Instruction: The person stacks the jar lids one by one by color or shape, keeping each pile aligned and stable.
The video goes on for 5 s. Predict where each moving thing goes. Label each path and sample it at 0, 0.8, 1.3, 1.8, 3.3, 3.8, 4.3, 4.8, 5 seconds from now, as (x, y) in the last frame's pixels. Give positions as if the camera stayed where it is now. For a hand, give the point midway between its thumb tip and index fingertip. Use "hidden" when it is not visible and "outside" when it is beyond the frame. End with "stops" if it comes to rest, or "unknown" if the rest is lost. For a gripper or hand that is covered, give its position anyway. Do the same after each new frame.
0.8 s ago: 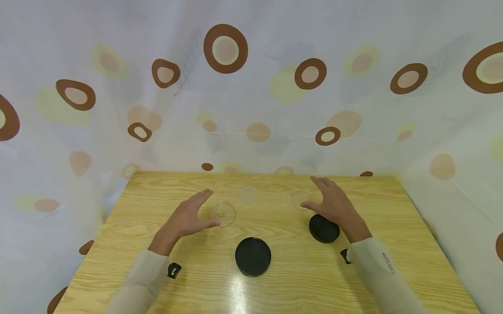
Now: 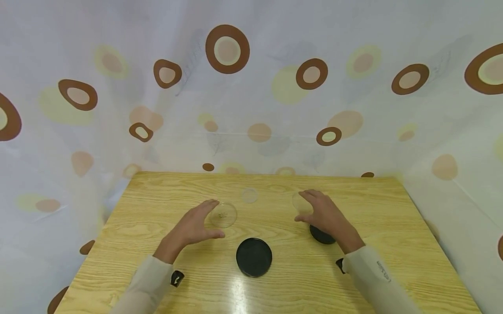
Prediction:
large black jar lid: (254, 257) (254, 257) (254, 257) (254, 257) (254, 258) (251, 255) (246, 250) stops
left hand: (230, 215) (238, 230) (241, 238) (244, 244) (250, 253) (246, 251) (243, 246) stops
right hand: (301, 204) (291, 217) (285, 227) (281, 236) (271, 252) (268, 248) (262, 244) stops

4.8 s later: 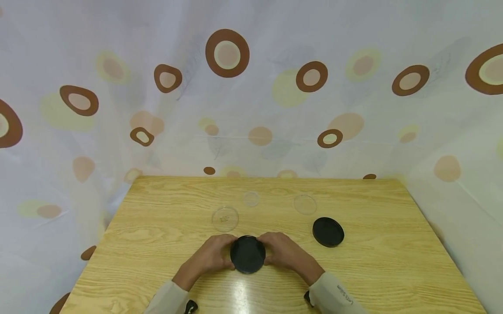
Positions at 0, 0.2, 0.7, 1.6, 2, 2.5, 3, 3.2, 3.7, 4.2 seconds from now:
left hand: (244, 250) (243, 251) (241, 248) (252, 244) (258, 239) (265, 233) (274, 227) (277, 226) (280, 223) (290, 220)
right hand: (265, 247) (267, 246) (276, 245) (292, 243) (301, 238) (310, 232) (319, 230) (322, 230) (331, 227) (338, 224)

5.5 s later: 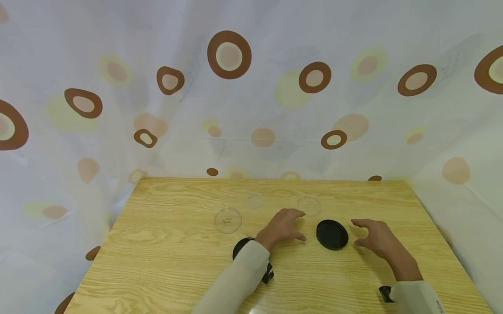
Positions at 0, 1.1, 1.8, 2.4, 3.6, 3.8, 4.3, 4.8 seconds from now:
smaller black jar lid: (332, 235) (333, 234) (333, 235) (333, 235) (328, 232) (325, 231) (315, 233) (307, 233)
left hand: (309, 224) (324, 233) (326, 233) (326, 233) (321, 225) unknown
right hand: (354, 230) (349, 233) (346, 235) (345, 234) (341, 233) (338, 231) (329, 232) (322, 231)

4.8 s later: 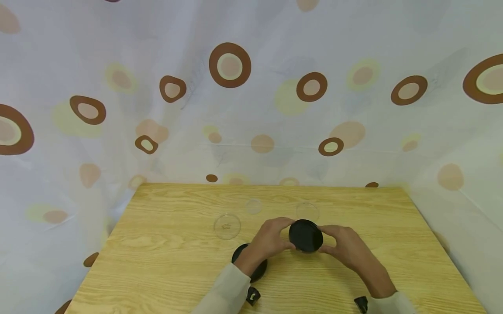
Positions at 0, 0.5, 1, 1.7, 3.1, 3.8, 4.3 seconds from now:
smaller black jar lid: (306, 236) (294, 238) (284, 242) (269, 241) (250, 258) stops
left hand: (300, 232) (288, 233) (280, 237) (264, 238) (247, 252) (246, 258) (246, 257)
right hand: (320, 236) (309, 237) (299, 240) (284, 239) (266, 252) stops

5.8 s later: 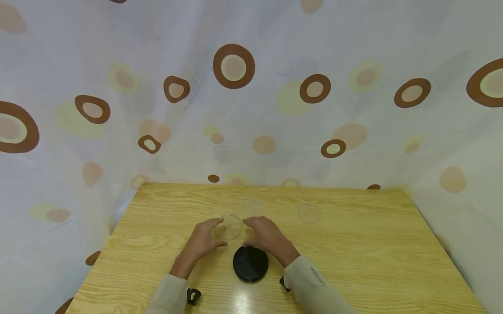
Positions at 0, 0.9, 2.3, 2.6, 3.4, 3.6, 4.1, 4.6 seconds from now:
large clear jar lid: (229, 227) (228, 227) (233, 227) (236, 228) (252, 230) (256, 232) (264, 237) (273, 242)
left hand: (232, 228) (227, 225) (231, 225) (235, 225) (249, 227) (253, 228) (261, 234) (269, 237)
right hand: (249, 229) (244, 224) (247, 224) (251, 224) (266, 227) (270, 228) (278, 233) (287, 238)

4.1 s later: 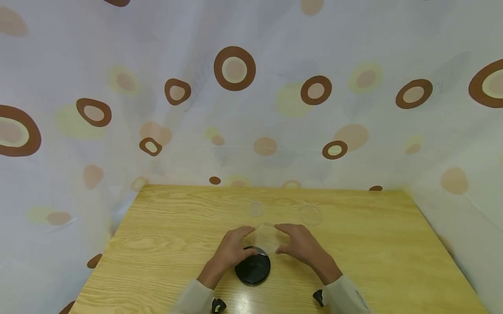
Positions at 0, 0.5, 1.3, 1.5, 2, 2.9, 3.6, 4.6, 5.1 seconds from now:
large clear jar lid: (266, 239) (275, 244) (288, 255) (291, 256) (294, 262) stops
left hand: (262, 236) (271, 239) (284, 250) (286, 252) (289, 258) (290, 262) (293, 249) (300, 230) (300, 223)
right hand: (280, 235) (289, 240) (302, 250) (303, 253) (306, 259) (308, 262) (320, 253) (325, 234) (326, 226)

